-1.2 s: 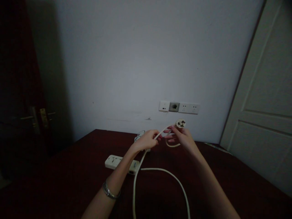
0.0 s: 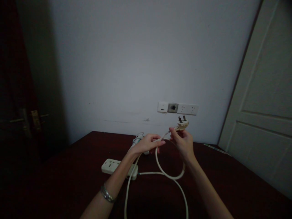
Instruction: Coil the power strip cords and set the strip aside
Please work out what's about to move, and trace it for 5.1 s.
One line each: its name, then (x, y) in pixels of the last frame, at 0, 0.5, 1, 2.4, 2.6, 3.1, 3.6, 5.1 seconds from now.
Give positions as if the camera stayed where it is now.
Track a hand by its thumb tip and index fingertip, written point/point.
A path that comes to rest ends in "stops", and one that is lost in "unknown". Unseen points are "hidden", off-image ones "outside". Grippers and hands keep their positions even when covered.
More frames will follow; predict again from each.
left hand: (165, 142)/(163, 146) (165, 147)/(162, 149) (156, 134)/(158, 138) (152, 130)/(156, 136) (153, 128)/(157, 133) (155, 130)/(151, 137) (159, 138)/(159, 140) (166, 153)/(160, 150)
right hand: (171, 128)/(172, 133) (171, 129)/(171, 130) (177, 127)/(177, 129) (164, 134)/(160, 135) (163, 133)/(161, 137) (162, 133)/(159, 138) (175, 127)/(176, 133) (164, 137)/(162, 144)

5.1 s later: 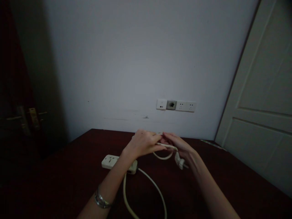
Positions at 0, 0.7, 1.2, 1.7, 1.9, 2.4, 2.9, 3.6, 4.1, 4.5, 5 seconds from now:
left hand: (164, 147)/(159, 145) (155, 135)/(155, 134) (144, 154)/(140, 156) (152, 140)/(149, 146) (150, 130)/(146, 134) (159, 135)/(159, 129) (154, 128)/(156, 134) (150, 124)/(157, 132) (157, 127)/(160, 128) (152, 124)/(154, 127) (139, 141)/(143, 145)
right hand: (162, 132)/(161, 139) (169, 126)/(165, 133) (181, 121)/(180, 127) (158, 133)/(158, 140) (162, 131)/(157, 139) (175, 122)/(166, 131) (170, 123)/(169, 133) (161, 129)/(166, 136) (171, 123)/(173, 133) (172, 123)/(173, 133) (174, 123)/(176, 132)

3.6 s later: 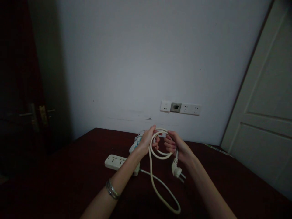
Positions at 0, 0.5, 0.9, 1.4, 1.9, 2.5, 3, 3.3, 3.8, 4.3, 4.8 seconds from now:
white power strip with thick cord and plug: (120, 164) (121, 164) (120, 164) (124, 165) (123, 165) (122, 164) (122, 164) (123, 167) (122, 167) (123, 166) (125, 168)
left hand: (155, 126)/(162, 134) (162, 129)/(164, 130) (157, 126)/(159, 129) (144, 143)/(148, 146) (154, 128)/(157, 122) (161, 127)/(160, 133) (163, 131)/(162, 136) (158, 151)/(158, 158) (124, 147)/(121, 155) (135, 207)/(138, 213) (173, 141)/(169, 145)
right hand: (167, 132)/(171, 139) (177, 126)/(178, 136) (178, 125)/(179, 136) (179, 125)/(181, 135) (176, 127)/(179, 137) (170, 130)/(168, 132) (173, 127)/(176, 136) (180, 126)/(183, 134) (195, 126)/(200, 132) (178, 127)/(179, 134) (175, 126)/(169, 142)

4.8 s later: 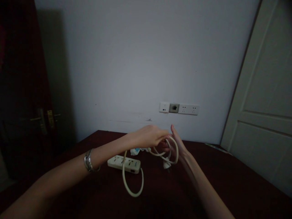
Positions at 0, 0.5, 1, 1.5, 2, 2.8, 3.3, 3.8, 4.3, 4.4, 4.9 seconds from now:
left hand: (166, 139)/(163, 143) (153, 120)/(149, 128) (156, 127)/(158, 130) (159, 133)/(160, 127) (156, 130)/(156, 123) (153, 133)/(157, 126) (153, 128)/(156, 135) (153, 128)/(155, 135) (151, 126)/(153, 136) (151, 127)/(153, 138) (152, 127)/(157, 135)
right hand: (170, 125)/(164, 140) (172, 124)/(170, 138) (167, 132)/(169, 139) (168, 128)/(171, 135) (164, 127)/(168, 136) (165, 127)/(168, 135) (163, 128)/(165, 135) (162, 128)/(165, 136) stops

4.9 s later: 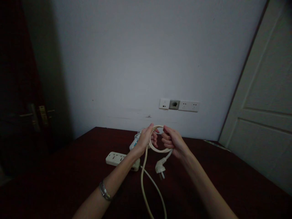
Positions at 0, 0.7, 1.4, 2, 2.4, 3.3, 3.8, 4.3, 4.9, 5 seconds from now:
left hand: (154, 124)/(159, 132) (163, 155)/(165, 156) (145, 177)/(149, 174) (169, 186)/(166, 188) (174, 150)/(170, 150) (163, 134)/(155, 140) (163, 133)/(155, 126) (163, 140)/(162, 139) (159, 131)/(152, 139) (158, 130)/(153, 138)
right hand: (164, 126)/(167, 133) (182, 122)/(185, 127) (184, 124)/(190, 130) (170, 129)/(174, 134) (165, 131)/(165, 143) (171, 126)/(169, 140) (168, 134)/(168, 140) (169, 135)/(174, 138) (167, 127)/(165, 137) (166, 127)/(164, 137)

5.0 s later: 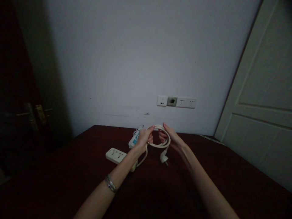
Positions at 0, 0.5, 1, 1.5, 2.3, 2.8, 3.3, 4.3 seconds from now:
white power strip with thick cord and plug: (120, 158) (119, 159) (118, 160) (119, 159) (121, 160) (120, 159) (121, 161) (113, 157)
left hand: (155, 126)/(150, 133) (156, 128)/(152, 122) (155, 129)/(156, 128) (153, 127)/(154, 129) (153, 129)/(156, 130) (156, 128)/(155, 132) (151, 126)/(154, 132) (111, 164)/(114, 155)
right hand: (162, 123)/(161, 133) (162, 128)/(160, 132) (163, 125)/(161, 132) (161, 122)/(161, 132) (162, 124)/(161, 135) (161, 122)/(162, 133) (160, 123)/(163, 133) (167, 125)/(169, 132)

